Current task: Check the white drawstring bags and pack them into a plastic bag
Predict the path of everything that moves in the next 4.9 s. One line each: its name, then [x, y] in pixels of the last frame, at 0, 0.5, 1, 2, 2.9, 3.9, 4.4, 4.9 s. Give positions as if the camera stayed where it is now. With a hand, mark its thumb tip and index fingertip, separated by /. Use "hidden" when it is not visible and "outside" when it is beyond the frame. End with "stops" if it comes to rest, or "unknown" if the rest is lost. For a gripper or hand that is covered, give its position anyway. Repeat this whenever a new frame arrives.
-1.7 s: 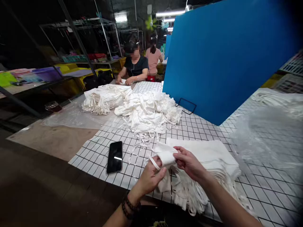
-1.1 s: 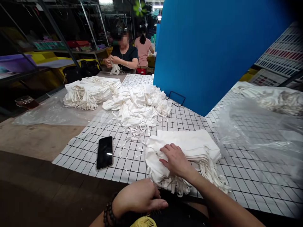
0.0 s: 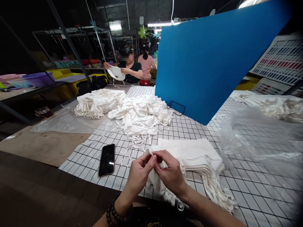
white fabric piece with straps: [155, 172] [145, 165] [154, 146] [160, 152] [161, 165] outside [200, 159] [184, 152]
left hand: [155, 157]/[159, 155] [151, 135]/[141, 138] [169, 117]/[155, 120] [116, 118]/[114, 120] [122, 152]/[121, 152] [168, 214]/[170, 201] [165, 141]/[164, 143] [162, 139]/[162, 142]
right hand: [155, 160]/[152, 154] [164, 152]/[160, 140] [159, 166]/[167, 145] [195, 163]/[196, 166] [204, 156]/[199, 139] outside [238, 138]/[233, 139] [206, 138]/[206, 140]

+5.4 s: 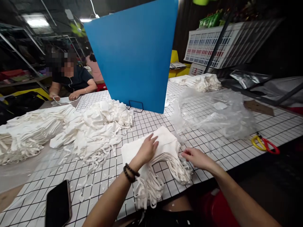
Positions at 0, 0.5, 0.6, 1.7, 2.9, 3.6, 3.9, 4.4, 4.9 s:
left hand: [157, 141]/[158, 136] [176, 148]/[171, 138] [176, 148]/[171, 138] [175, 147]/[172, 138] [175, 157]/[176, 158] [162, 147]/[163, 146] stops
right hand: [181, 152]/[184, 158] [176, 155]/[179, 156] [181, 157]/[182, 157] [262, 194]/[250, 190] [177, 155]/[180, 161] [166, 145]/[167, 147] [165, 145]/[166, 146] stops

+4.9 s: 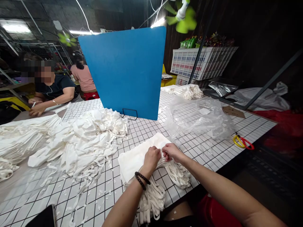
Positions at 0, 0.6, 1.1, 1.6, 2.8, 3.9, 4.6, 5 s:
white fabric piece with straps: [143, 155] [143, 154] [144, 153] [144, 155] [150, 160] [150, 162] [150, 158] [150, 158]
left hand: [160, 152]/[161, 154] [159, 152]/[160, 154] [159, 152]/[161, 153] [159, 152]/[161, 154] [138, 173]/[144, 165] [145, 199]/[152, 185] stops
right hand: [163, 151]/[163, 150] [163, 150]/[163, 150] [164, 151]/[163, 151] [162, 152]/[163, 152] [162, 201]/[162, 202] [195, 222]/outside [160, 210]/[162, 210] [170, 218]/[171, 218]

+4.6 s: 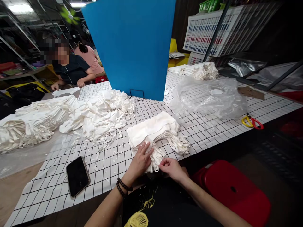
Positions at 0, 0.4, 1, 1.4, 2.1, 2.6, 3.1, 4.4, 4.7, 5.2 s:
white fabric piece with straps: [153, 130] [153, 130] [153, 131] [155, 131] [160, 128] [149, 127] [148, 127] [148, 127] [148, 126] [146, 129]
right hand: [160, 166]/[161, 166] [167, 171]/[168, 171] [167, 166]/[164, 172] [188, 182]/[181, 174] [195, 164]/[186, 165] [155, 149]/[159, 156] [151, 143]/[153, 148] [146, 135]/[146, 138] [147, 138]/[148, 143] [130, 129]/[129, 130]

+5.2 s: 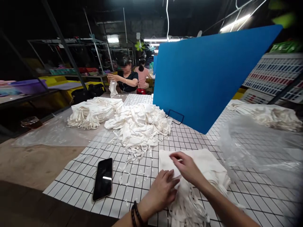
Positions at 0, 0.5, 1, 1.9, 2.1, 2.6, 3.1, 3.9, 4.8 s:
white fabric piece with straps: hidden [137, 133] [140, 165] [143, 183] [141, 187] [147, 192] [148, 165] [149, 165] [144, 165]
left hand: [176, 193]/[182, 180] [151, 176]/[152, 173] [137, 162]/[145, 162] [141, 168]/[143, 167] [134, 170]/[135, 170] [131, 163]/[132, 165] [133, 169]/[135, 163] [131, 170]/[129, 173] [125, 172]/[128, 164]
right hand: [173, 158]/[170, 158] [140, 130]/[140, 132] [163, 195]/[164, 197] outside outside [166, 193]/[167, 197] [170, 175]/[169, 173] [169, 153]/[171, 153] [157, 168]/[159, 168]

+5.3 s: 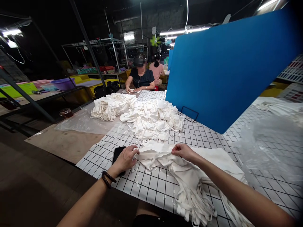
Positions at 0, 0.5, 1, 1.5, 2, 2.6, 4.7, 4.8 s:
white fabric piece with straps: [156, 156] [156, 155] [155, 154] [154, 156] [151, 153] [168, 120] outside [250, 196]
left hand: [135, 159]/[139, 155] [136, 157]/[141, 154] [134, 149]/[135, 150] [130, 151]/[131, 151] [127, 145]/[126, 146] [107, 95]/[103, 98] [195, 185]/[190, 180] [188, 160]/[184, 158]
right hand: [172, 152]/[174, 153] [175, 155]/[168, 156] [176, 159]/[168, 160] [177, 170]/[169, 173] [184, 164]/[181, 164] [228, 125]/[226, 129] outside outside

